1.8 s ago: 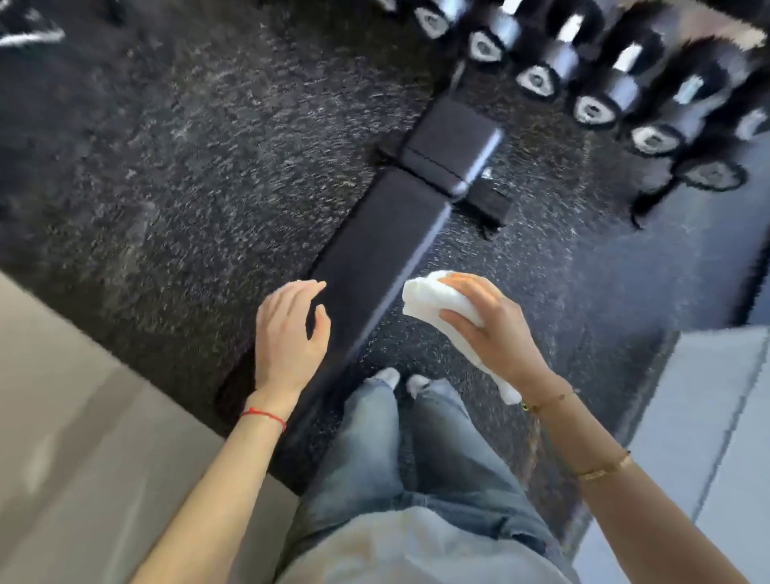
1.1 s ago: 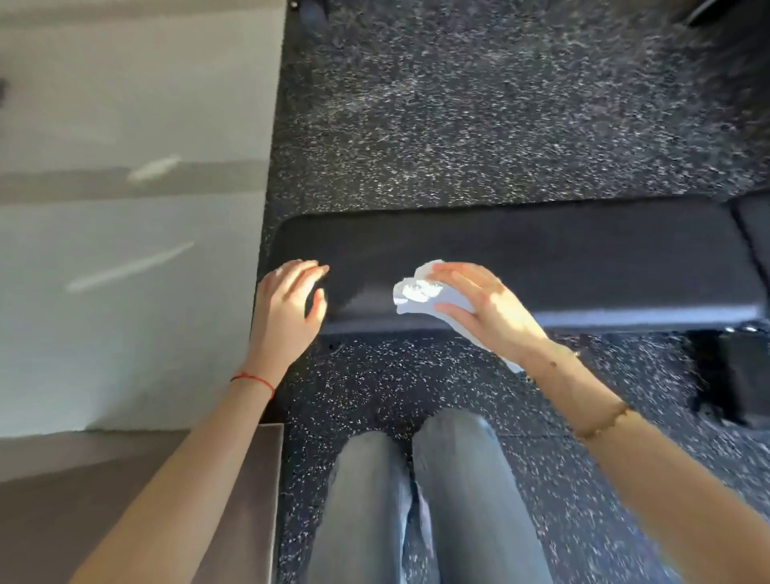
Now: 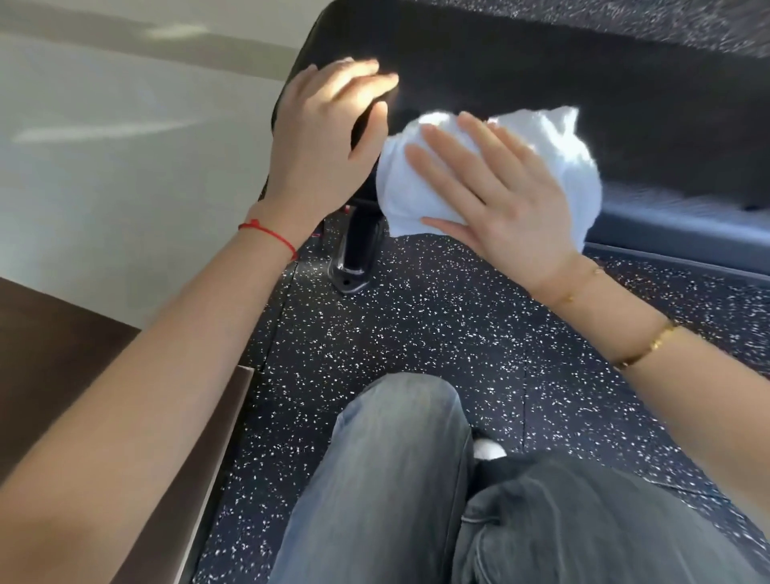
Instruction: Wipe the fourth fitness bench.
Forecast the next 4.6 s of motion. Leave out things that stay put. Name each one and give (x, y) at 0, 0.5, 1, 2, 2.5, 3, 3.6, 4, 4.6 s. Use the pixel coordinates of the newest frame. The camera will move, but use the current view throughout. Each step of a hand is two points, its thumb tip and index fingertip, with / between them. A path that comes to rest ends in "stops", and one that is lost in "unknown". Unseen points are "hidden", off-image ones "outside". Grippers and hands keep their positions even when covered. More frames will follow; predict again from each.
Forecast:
white towel: (487, 177) (524, 182) (569, 191) (666, 210) outside outside outside outside outside
left hand: (369, 95)/(385, 72) (371, 96)/(385, 73) (373, 96)/(386, 74) (518, 123)/(531, 100) (605, 125)/(605, 108) (618, 132)/(617, 116) (691, 142)/(681, 123) (690, 146)/(682, 121) (682, 150)/(677, 125)
right hand: (428, 203)/(429, 135) (461, 208)/(472, 142) (500, 214)/(521, 146) (583, 229)/(623, 154) (698, 254)/(760, 186) (742, 252)/outside (730, 252)/outside outside (742, 253)/outside

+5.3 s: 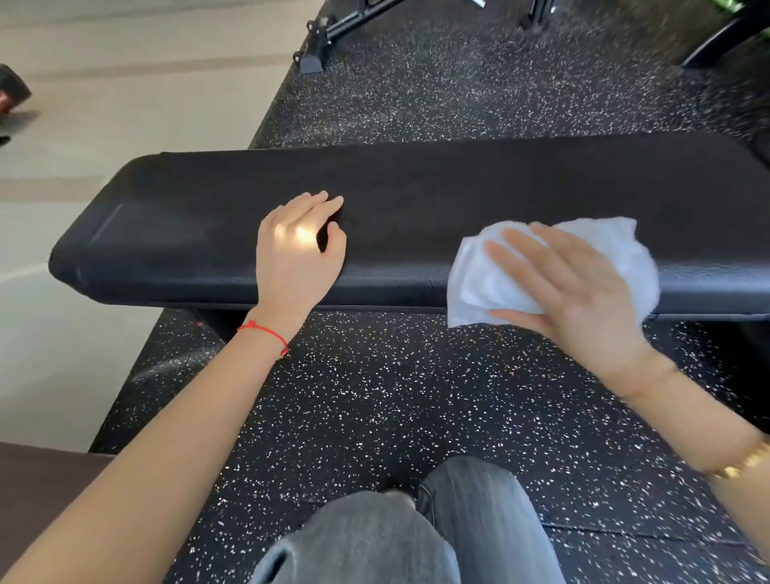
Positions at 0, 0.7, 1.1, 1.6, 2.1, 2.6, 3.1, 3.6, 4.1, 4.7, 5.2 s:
white towel: (552, 271) (528, 270) (595, 273) outside outside outside outside outside outside outside outside
left hand: (326, 221)/(335, 203) (327, 221)/(337, 204) (423, 197)/(431, 177) (599, 209)/(598, 186) (644, 213)/(638, 192) (640, 215)/(636, 192) outside/(759, 181) (761, 219)/(739, 186) outside/(744, 188) outside outside
right hand: (492, 296)/(499, 238) (467, 292)/(475, 232) (531, 299)/(544, 234) (704, 305)/(722, 238) (718, 307)/(725, 244) (724, 304)/(730, 241) outside outside outside outside outside

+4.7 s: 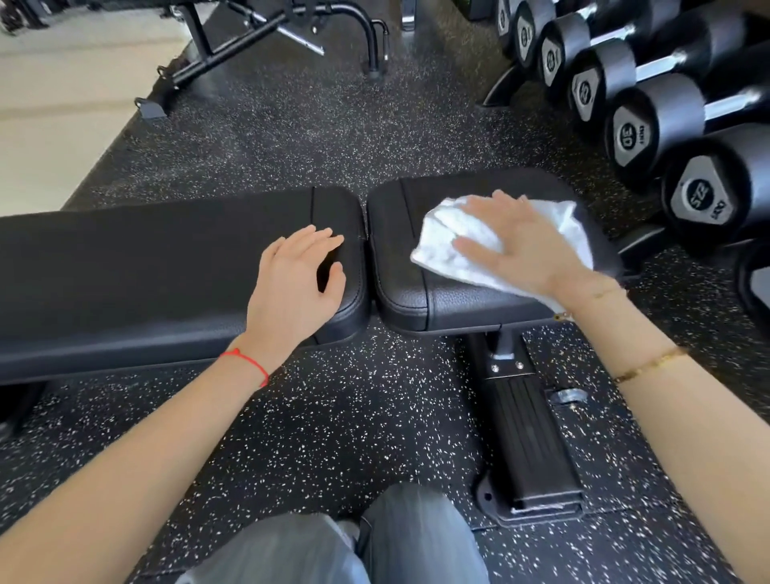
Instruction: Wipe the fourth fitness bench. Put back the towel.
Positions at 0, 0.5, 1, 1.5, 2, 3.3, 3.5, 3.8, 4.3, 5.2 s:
white towel: (503, 244) (486, 291) (511, 289) (531, 289) (553, 289) (647, 76) outside hidden hidden outside
left hand: (333, 263)/(337, 240) (334, 264)/(335, 238) (335, 265)/(335, 238) (336, 264)/(336, 236) (356, 268)/(355, 243) outside outside unknown
right hand: (457, 239)/(457, 206) (444, 324)/(437, 268) (465, 318)/(463, 261) (481, 318)/(481, 260) (503, 316)/(508, 253) (601, 51)/(600, 39) outside unknown

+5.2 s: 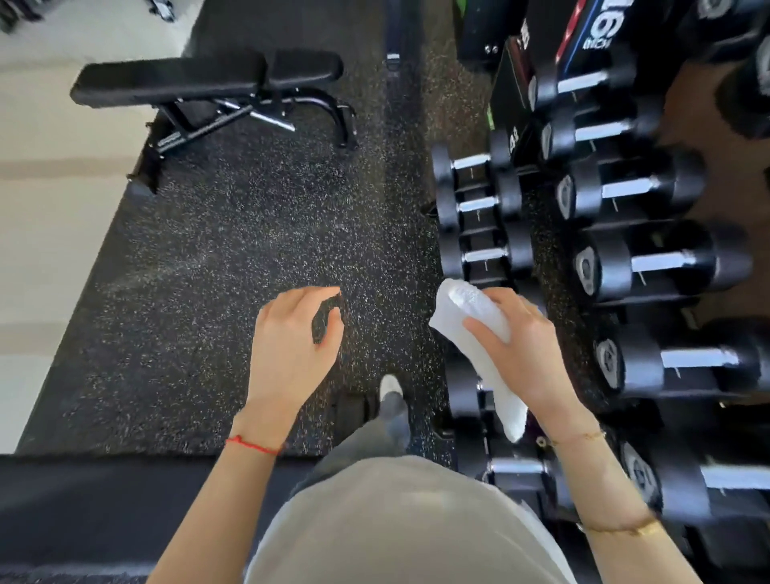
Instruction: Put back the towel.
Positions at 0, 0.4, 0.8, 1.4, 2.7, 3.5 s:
white towel: (481, 346) (445, 191) (439, 97) outside outside outside
left hand: (332, 312)/(334, 292) (319, 170)/(319, 157) (337, 67)/(338, 59) outside outside outside
right hand: (468, 322)/(480, 300) (437, 172)/(447, 156) (433, 79)/(442, 69) outside outside outside

